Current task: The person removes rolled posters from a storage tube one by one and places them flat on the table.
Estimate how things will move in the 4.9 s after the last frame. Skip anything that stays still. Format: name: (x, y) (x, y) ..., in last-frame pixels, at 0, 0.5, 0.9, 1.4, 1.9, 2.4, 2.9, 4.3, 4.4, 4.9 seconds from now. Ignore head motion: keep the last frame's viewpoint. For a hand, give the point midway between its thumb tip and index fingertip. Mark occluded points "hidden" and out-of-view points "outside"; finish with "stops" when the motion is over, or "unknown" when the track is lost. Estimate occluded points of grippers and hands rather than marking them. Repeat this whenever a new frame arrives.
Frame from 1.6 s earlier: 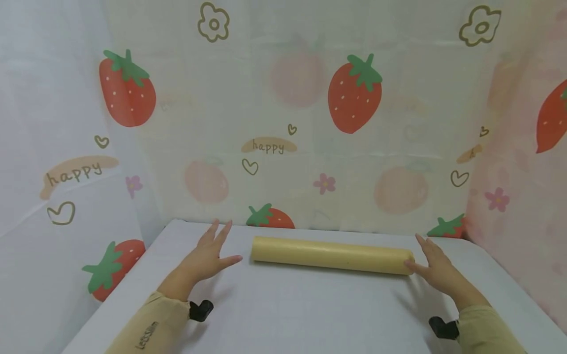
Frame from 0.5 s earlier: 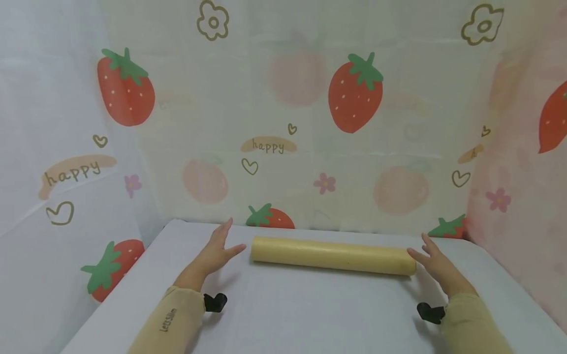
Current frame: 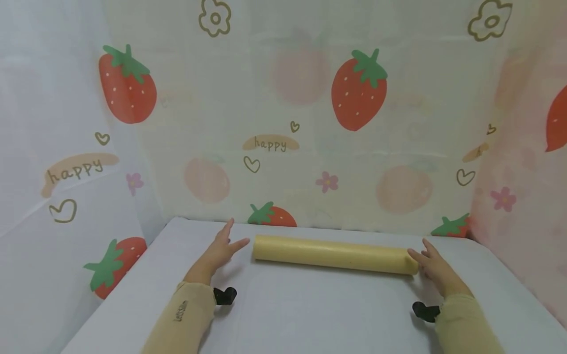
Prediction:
tan cardboard storage tube: (335, 254) (335, 254) (335, 254) (336, 255) (336, 255) (336, 254) (335, 255) (325, 259) (324, 261) (323, 269)
left hand: (241, 224) (249, 229) (255, 232) (261, 234) (260, 236) (259, 238) (256, 238) (245, 244) (244, 247) (242, 254)

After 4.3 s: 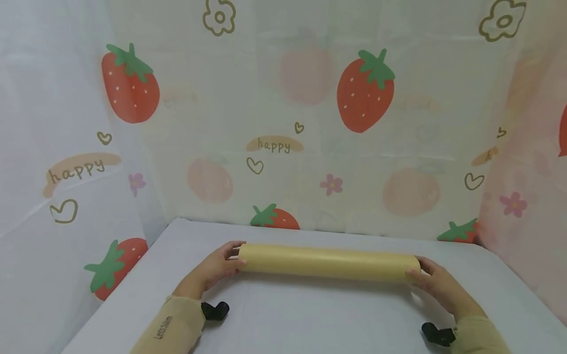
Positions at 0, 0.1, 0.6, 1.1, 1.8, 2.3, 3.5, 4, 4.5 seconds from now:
tan cardboard storage tube: (329, 264) (328, 266) (326, 274) (328, 279) stops
left hand: (247, 247) (246, 249) (244, 256) (245, 260) stops
right hand: (396, 257) (395, 259) (394, 269) (397, 273) (396, 274) (395, 272) (377, 248) (351, 243) (323, 248)

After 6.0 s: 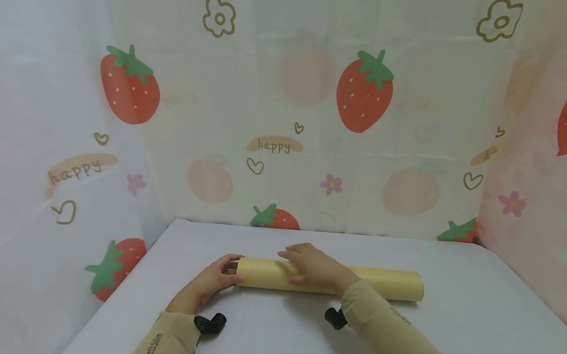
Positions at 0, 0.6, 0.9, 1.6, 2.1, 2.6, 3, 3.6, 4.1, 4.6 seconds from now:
right hand: (281, 261) (270, 264) (271, 267) stops

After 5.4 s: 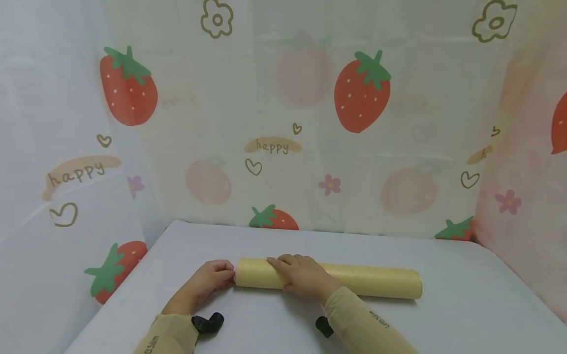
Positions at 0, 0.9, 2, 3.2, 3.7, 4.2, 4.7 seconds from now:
left hand: (236, 268) (237, 264) (233, 265) (223, 262) (231, 263) stops

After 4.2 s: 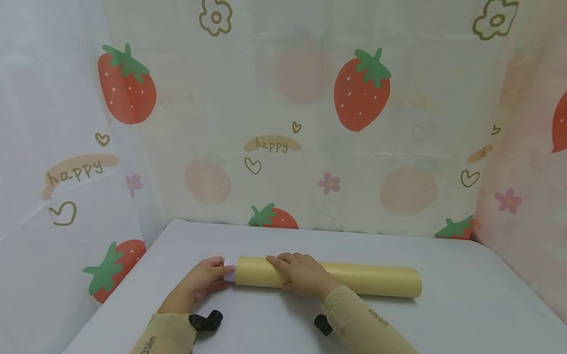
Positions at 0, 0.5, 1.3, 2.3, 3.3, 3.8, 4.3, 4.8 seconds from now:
right hand: (272, 266) (273, 265) (272, 266) (272, 266) (273, 266) (275, 266) (278, 267) (284, 268)

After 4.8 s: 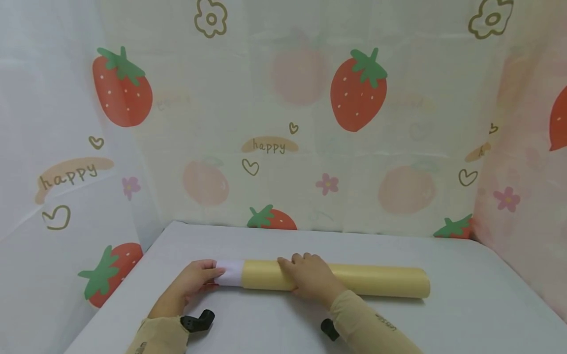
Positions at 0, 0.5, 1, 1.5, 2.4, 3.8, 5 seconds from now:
tan cardboard storage tube: (336, 279) (343, 277) (349, 277) (349, 278) (349, 276) (353, 276) (355, 276)
rolled white poster: (229, 272) (235, 271) (237, 270) (235, 270) (240, 270) stops
left hand: (227, 264) (229, 265) (227, 264) (223, 262) (242, 258) (239, 261) (245, 262)
right hand: (282, 270) (289, 267) (295, 267) (295, 267) (295, 266) (298, 266) (300, 266)

